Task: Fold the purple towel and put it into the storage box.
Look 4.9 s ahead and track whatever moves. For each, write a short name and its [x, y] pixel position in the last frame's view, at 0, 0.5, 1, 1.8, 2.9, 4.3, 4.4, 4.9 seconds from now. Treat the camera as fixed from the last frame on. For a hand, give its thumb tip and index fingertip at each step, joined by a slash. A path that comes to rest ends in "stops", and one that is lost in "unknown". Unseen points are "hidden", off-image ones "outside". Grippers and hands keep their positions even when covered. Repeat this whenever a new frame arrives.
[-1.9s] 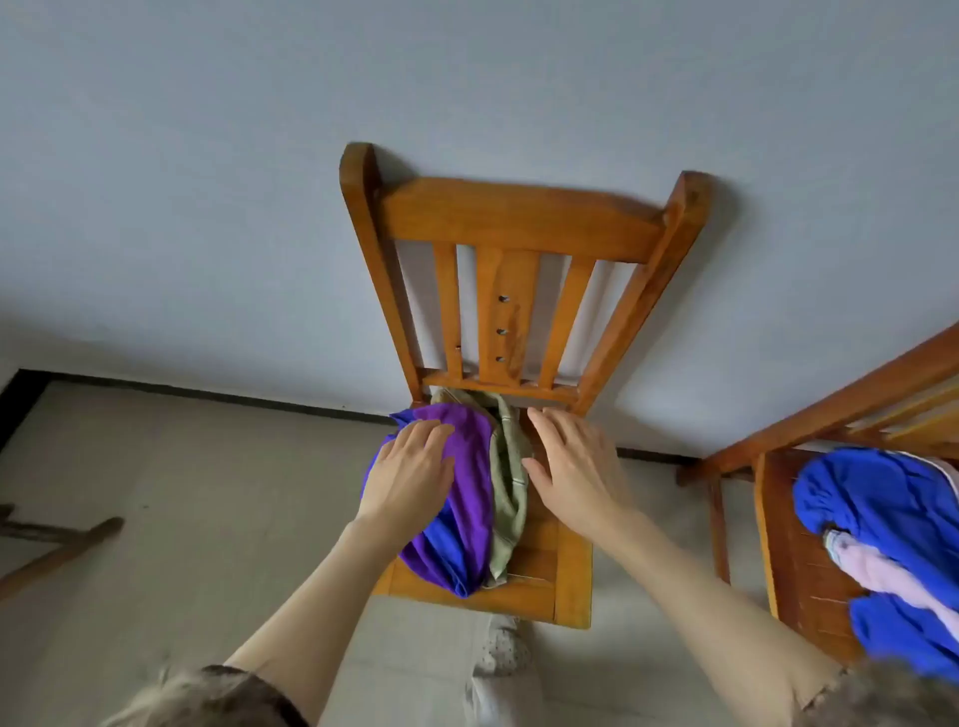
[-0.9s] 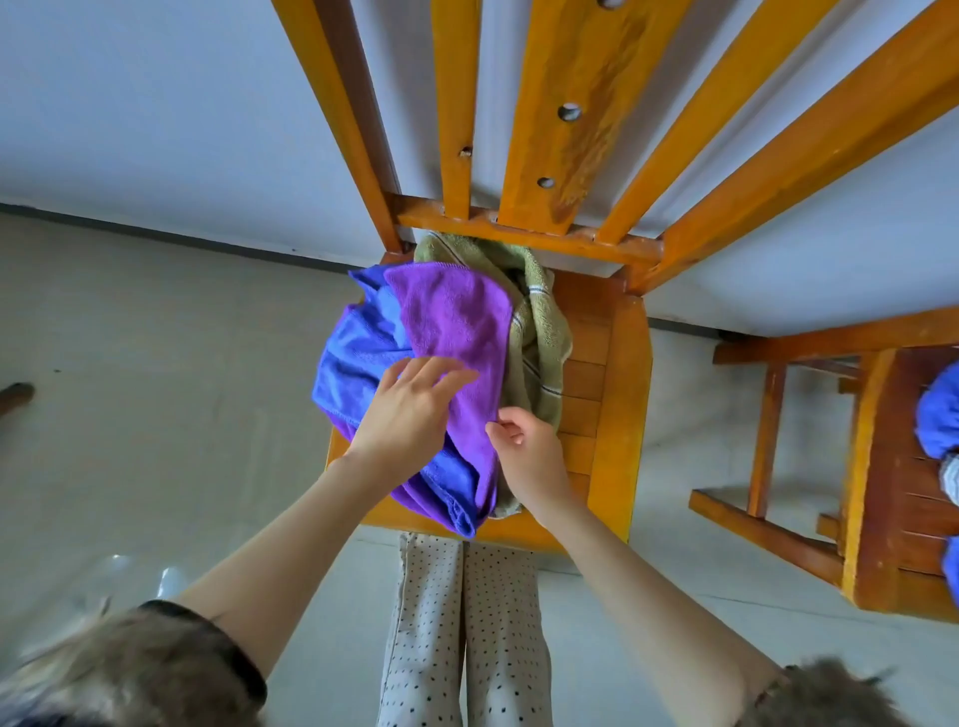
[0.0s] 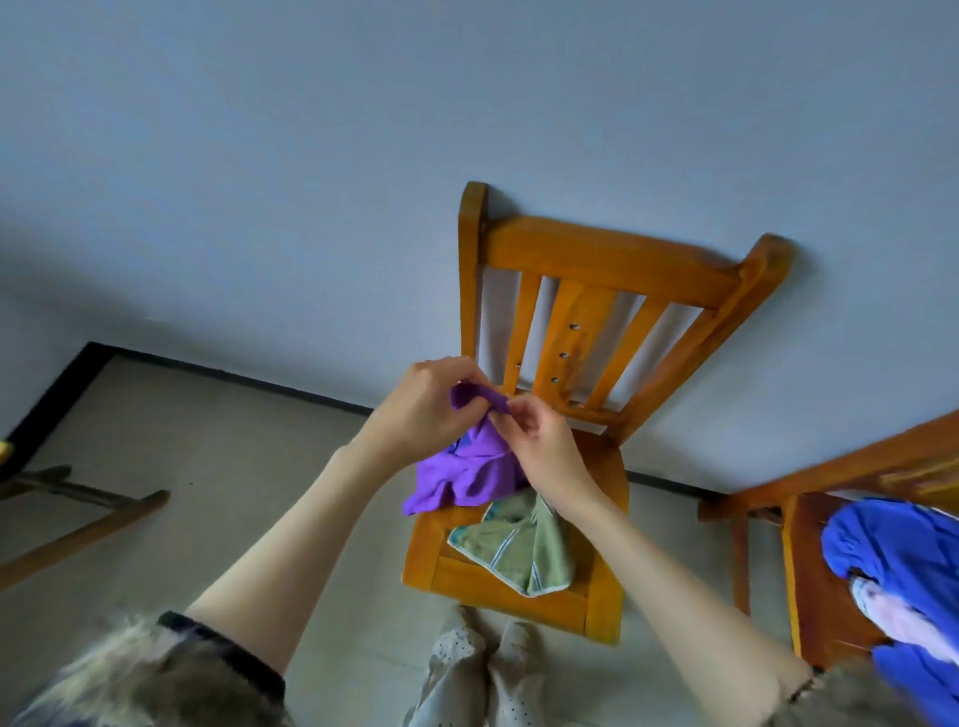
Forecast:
purple towel: [468, 462] [471, 421] [366, 429] outside outside outside outside outside
left hand: [477, 398]/[485, 396] [421, 316]/[441, 314] outside outside outside outside outside outside
right hand: [489, 411]/[494, 417] [516, 356]/[512, 356] [373, 313]/[374, 309] outside outside outside outside outside

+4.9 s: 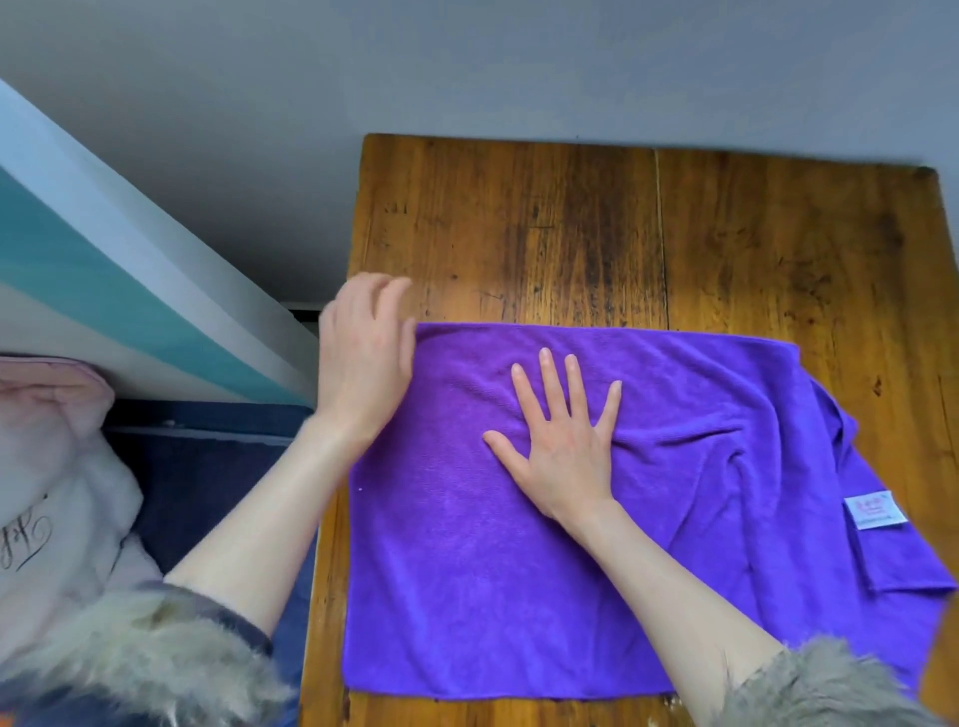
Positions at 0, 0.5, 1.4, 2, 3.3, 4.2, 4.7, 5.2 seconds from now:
purple towel: [629, 507] [622, 508] [631, 509] [667, 502] [691, 507] [667, 496] [623, 501] [623, 507]
left hand: [406, 320]/[399, 284] [441, 370]/[424, 312] [782, 483]/[732, 410] [810, 486]/[780, 422] [804, 496]/[787, 427] [460, 520]/[418, 458] [531, 530]/[505, 460] [722, 482]/[705, 416]
right hand: [490, 429]/[521, 368] [515, 406]/[545, 341] [854, 503]/[840, 466] [917, 468]/[944, 443] [909, 477]/[901, 433] [548, 570]/[560, 463] [604, 496]/[611, 441] [864, 483]/[888, 450]

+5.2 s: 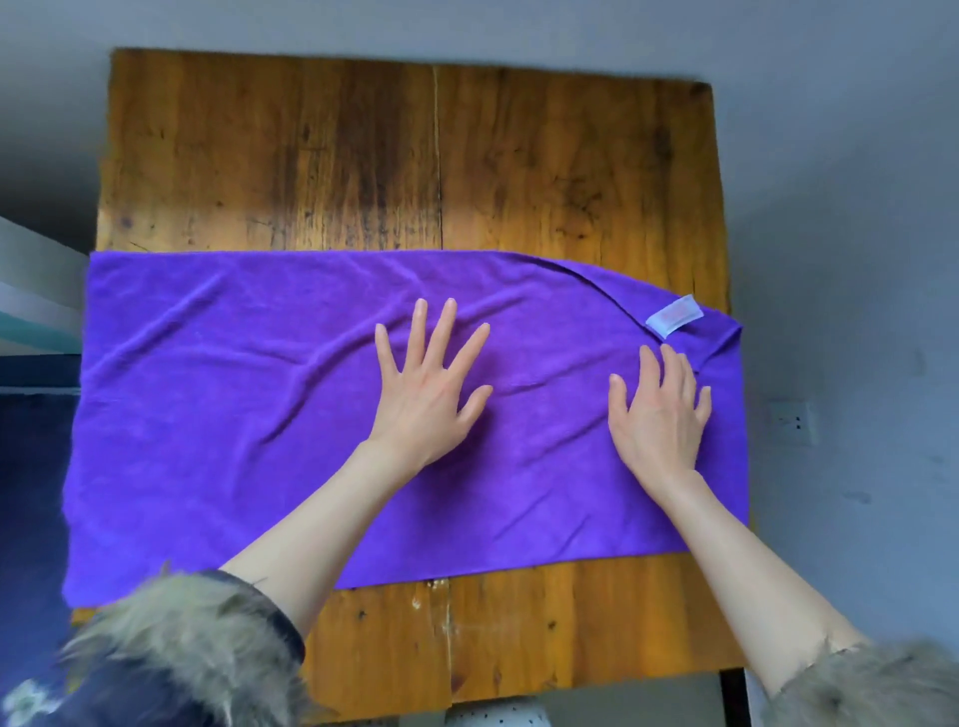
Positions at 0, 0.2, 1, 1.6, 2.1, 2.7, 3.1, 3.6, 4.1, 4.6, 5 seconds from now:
purple towel: [405, 420] [415, 425] [475, 403] [461, 416] [453, 418] [473, 410] [412, 420] [308, 448] [242, 442] [311, 402] [455, 410]
left hand: [482, 388]/[476, 330] [555, 373]/[553, 318] [619, 344]/[621, 301] [613, 415]/[612, 389] [616, 457]/[616, 393] [684, 437]/[671, 452] [528, 419]/[530, 411] [258, 433]/[293, 417] [82, 479]/[92, 448] [328, 439]/[308, 386] [439, 426]/[457, 392]
right hand: [619, 382]/[647, 352] [680, 374]/[697, 344] [738, 325]/[737, 334] [682, 291]/[686, 310] [669, 311]/[666, 298] [680, 289]/[673, 282] [679, 286]/[673, 310] [401, 259]/[403, 274] [246, 325]/[257, 301] [371, 383]/[376, 314] [532, 440]/[559, 382]

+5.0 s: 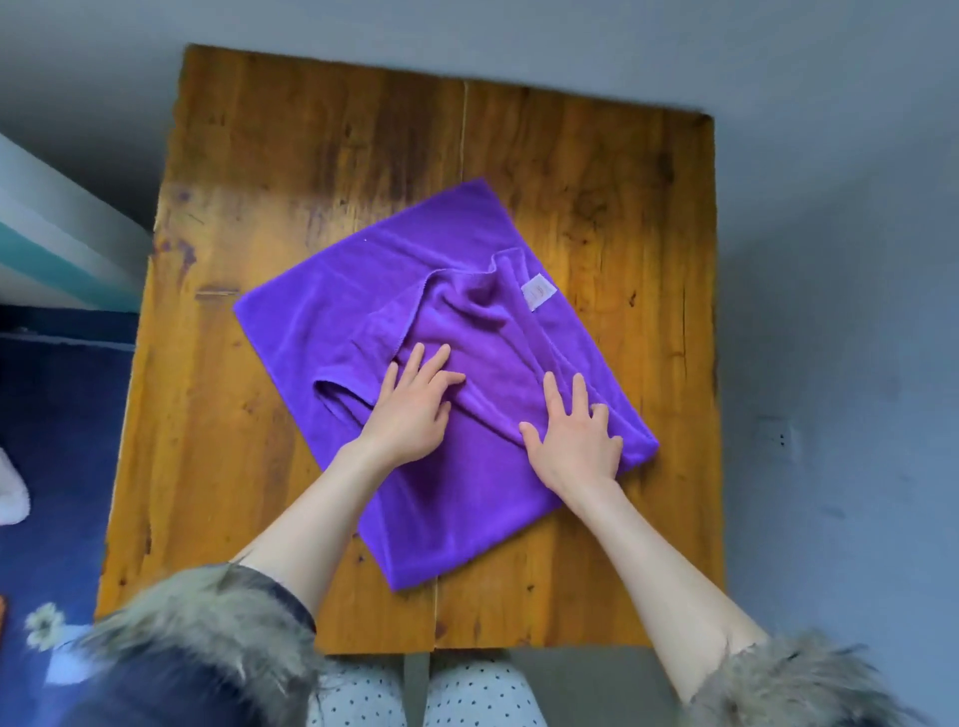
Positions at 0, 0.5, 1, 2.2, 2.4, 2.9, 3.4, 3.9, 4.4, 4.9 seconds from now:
purple towel: [457, 387] [478, 414] [477, 413] [474, 395] [476, 398] [473, 399] [475, 399] [484, 279] [554, 128] [499, 271]
left hand: [441, 400]/[460, 371] [429, 393]/[426, 363] [398, 406]/[385, 362] [292, 276]/[297, 283] [310, 281]/[308, 278] [334, 301]/[328, 296] [310, 288]/[303, 287] [151, 136]/[162, 144] outside outside
right hand: [523, 419]/[553, 371] [592, 322]/[592, 310] [562, 304]/[562, 302] [563, 210]/[558, 215] [548, 213]/[544, 220] [535, 229]/[533, 236] [582, 203]/[575, 208] [769, 102]/[765, 95] outside outside/[894, 31]

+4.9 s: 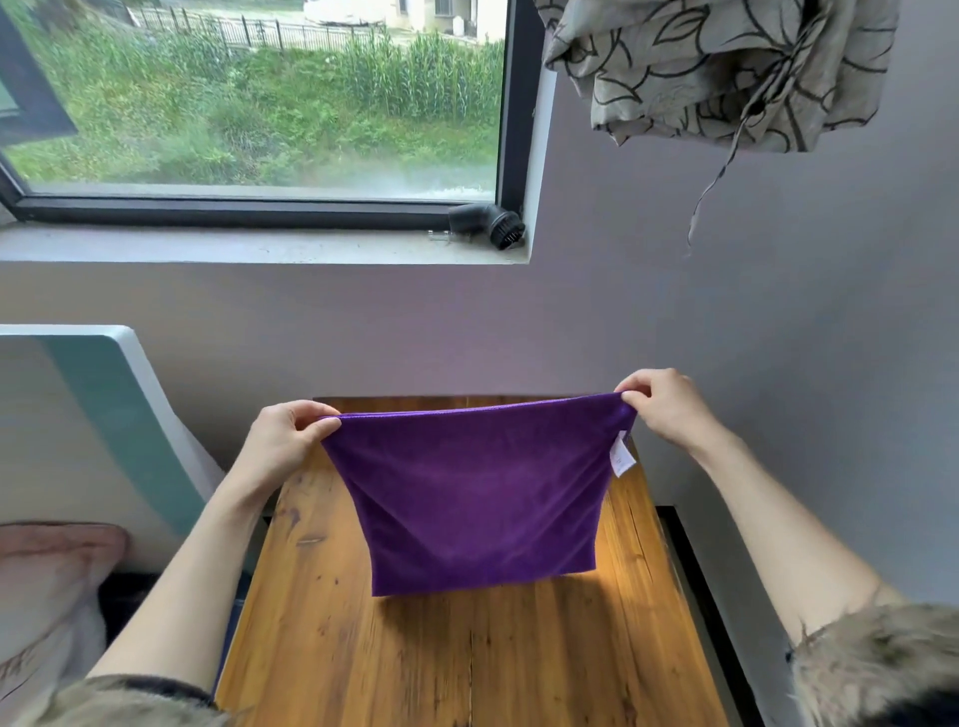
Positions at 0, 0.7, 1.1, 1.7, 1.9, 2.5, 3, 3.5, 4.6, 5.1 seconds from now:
purple towel: [482, 495] [471, 397] [477, 578] [481, 574] [477, 566] [480, 572] [481, 567] [481, 567] [472, 570] [464, 565]
left hand: [335, 420]/[343, 418] [331, 392]/[337, 388] [352, 619]/[356, 621] [371, 539]/[372, 540] [376, 511]/[378, 513] [388, 504]/[389, 508] [466, 561]/[469, 532] [429, 546]/[422, 516] [384, 568]/[372, 574] [382, 571]/[386, 560]
right hand: [629, 390]/[614, 393] [613, 374]/[601, 369] [610, 588]/[600, 591] [603, 547]/[592, 547] [594, 525]/[585, 524] [580, 516]/[577, 519] [489, 553]/[494, 525] [549, 534]/[569, 512] [468, 582]/[480, 547] [468, 584]/[479, 547]

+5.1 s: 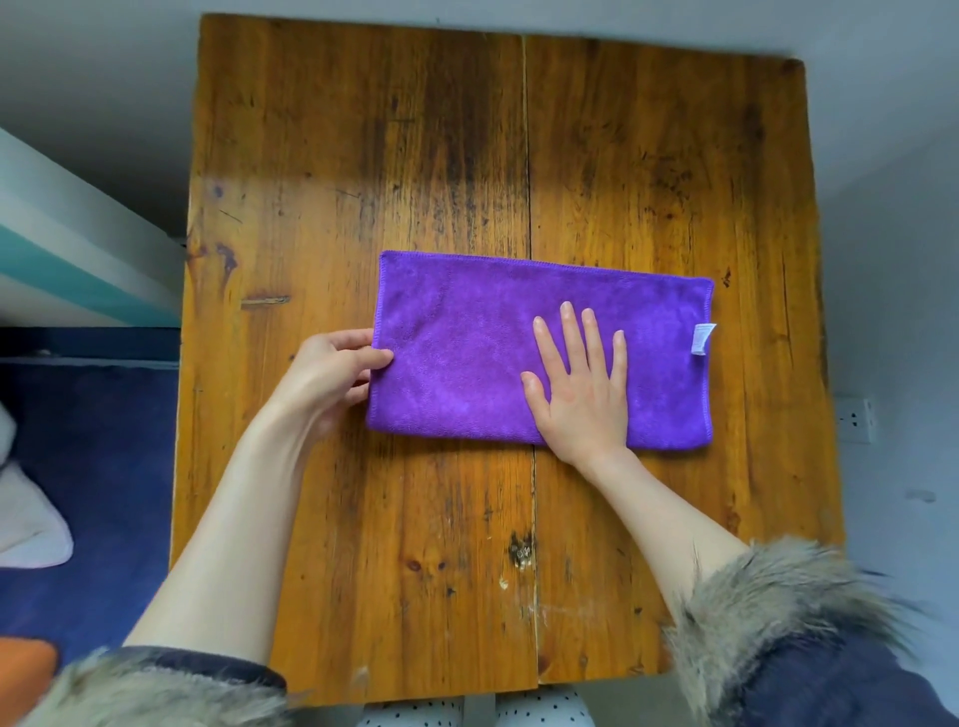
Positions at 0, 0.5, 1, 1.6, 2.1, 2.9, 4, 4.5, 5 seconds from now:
purple towel: [532, 351] [617, 356] [653, 345] [641, 353] [639, 351] [629, 353] [655, 354] [655, 354] [633, 358]
left hand: [395, 355]/[400, 339] [520, 322]/[524, 283] [678, 345]/[678, 306] [706, 360]/[696, 324] [665, 370]/[664, 337] [667, 400]/[641, 339] [650, 342]/[650, 297] [616, 352]/[617, 301] [585, 344]/[554, 327]
right hand: [529, 371]/[544, 319] [672, 369]/[656, 360] [683, 375]/[677, 324] [756, 380]/[730, 366] [715, 362]/[708, 367] [694, 306]/[699, 311] [697, 327]/[696, 283] [684, 344]/[696, 300] [685, 345]/[686, 360]

